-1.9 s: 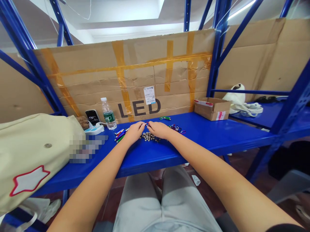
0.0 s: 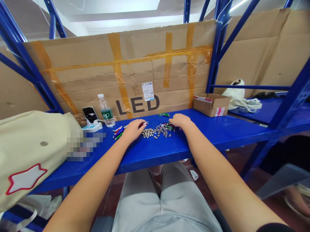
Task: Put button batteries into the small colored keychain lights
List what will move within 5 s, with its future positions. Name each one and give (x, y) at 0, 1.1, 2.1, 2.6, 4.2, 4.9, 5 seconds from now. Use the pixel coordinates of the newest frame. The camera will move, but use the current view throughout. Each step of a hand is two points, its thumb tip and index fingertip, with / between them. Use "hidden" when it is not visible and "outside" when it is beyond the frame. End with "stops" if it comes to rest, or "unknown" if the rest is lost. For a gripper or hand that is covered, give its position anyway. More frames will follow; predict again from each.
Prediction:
green keychain light: (163, 115) (163, 115) (163, 115) (163, 115) (164, 115) (147, 117) (147, 119)
left hand: (146, 125)/(147, 124) (146, 121)/(147, 126) (144, 134)/(145, 134) (140, 135)/(140, 133) (129, 123)/(130, 123) (148, 124)/(147, 114) (149, 125)/(149, 116)
right hand: (172, 119)/(174, 120) (144, 117)/(146, 122) (147, 127)/(152, 132) (152, 131)/(157, 132) (168, 118)/(170, 116) (149, 113)/(148, 116) (149, 113)/(148, 117)

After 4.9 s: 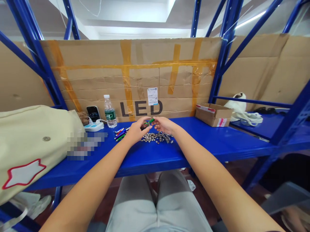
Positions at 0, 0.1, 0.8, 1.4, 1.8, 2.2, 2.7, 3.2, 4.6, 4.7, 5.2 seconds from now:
green keychain light: (151, 121) (151, 123) (153, 129) (153, 128) (146, 124) (143, 124) (143, 126) (144, 124) (147, 127) (148, 126) (150, 127)
left hand: (152, 128)/(151, 118) (153, 130)/(153, 120) (155, 132)/(156, 127) (153, 128)/(153, 130) (149, 125)/(148, 123) (146, 124)/(148, 120) (147, 125)/(148, 124) (148, 124)/(149, 122) (151, 127)/(151, 124) (151, 128)/(152, 125) (153, 128)/(153, 128)
right hand: (153, 117)/(152, 121) (153, 117)/(152, 121) (151, 131)/(153, 130) (151, 126)/(154, 129) (154, 118)/(154, 125) (149, 124)/(148, 124) (149, 125)/(147, 125) (149, 126)/(152, 130) (168, 118)/(170, 125) (160, 118)/(162, 128) (152, 122)/(156, 130)

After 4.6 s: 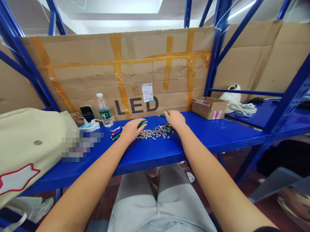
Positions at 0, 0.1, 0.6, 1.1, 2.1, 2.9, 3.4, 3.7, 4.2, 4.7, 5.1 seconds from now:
green keychain light: (142, 124) (143, 123) (145, 124) (139, 124) (139, 133) (125, 126) hidden hidden hidden hidden hidden
green keychain light: (162, 115) (162, 115) (162, 115) (162, 115) (162, 115) (162, 115) (160, 115) (159, 115) (139, 122) (139, 118) (141, 120)
left hand: (146, 124)/(146, 121) (147, 125)/(147, 122) (149, 125)/(148, 124) (147, 122)/(145, 124) (145, 137)/(145, 136) (127, 127)/(127, 126) (127, 125)/(127, 124) (129, 123)/(130, 122) (144, 121)/(147, 117) (138, 122)/(137, 118) (138, 124)/(138, 122)
right hand: (163, 114)/(166, 120) (155, 114)/(158, 124) (148, 118)/(152, 126) (145, 118)/(148, 125) (146, 129)/(151, 133) (157, 122)/(161, 126) unknown

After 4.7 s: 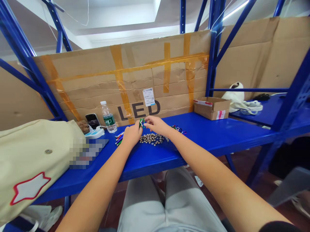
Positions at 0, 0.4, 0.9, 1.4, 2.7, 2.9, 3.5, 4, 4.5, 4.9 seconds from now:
green keychain light: (141, 123) (144, 125) (143, 124) (143, 124) (144, 124) (145, 123) (146, 127) (150, 126) (146, 127) (144, 126)
left hand: (141, 126)/(140, 123) (141, 128)/(141, 127) (144, 126)/(144, 125) (145, 126)/(146, 125) (144, 127)/(145, 127) (144, 127)/(145, 126) (146, 129)/(146, 126) (148, 129)/(148, 127) (148, 127)/(149, 131) (147, 126)/(147, 128)
right hand: (144, 123)/(144, 123) (145, 127)/(145, 127) (148, 124)/(151, 126) (144, 126)/(146, 128) (147, 124)/(151, 128) (148, 122)/(151, 127) (161, 118)/(165, 126) (150, 125)/(154, 128) (150, 123)/(151, 127) (148, 123)/(151, 127)

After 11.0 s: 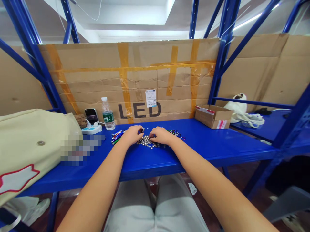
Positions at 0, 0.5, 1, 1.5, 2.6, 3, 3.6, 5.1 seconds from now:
right hand: (151, 139)/(149, 139) (151, 138)/(150, 138) (152, 134)/(150, 134) (150, 130)/(149, 129) (152, 137)/(149, 136) (150, 137)/(149, 136) (148, 130)/(146, 130) (150, 130)/(145, 130)

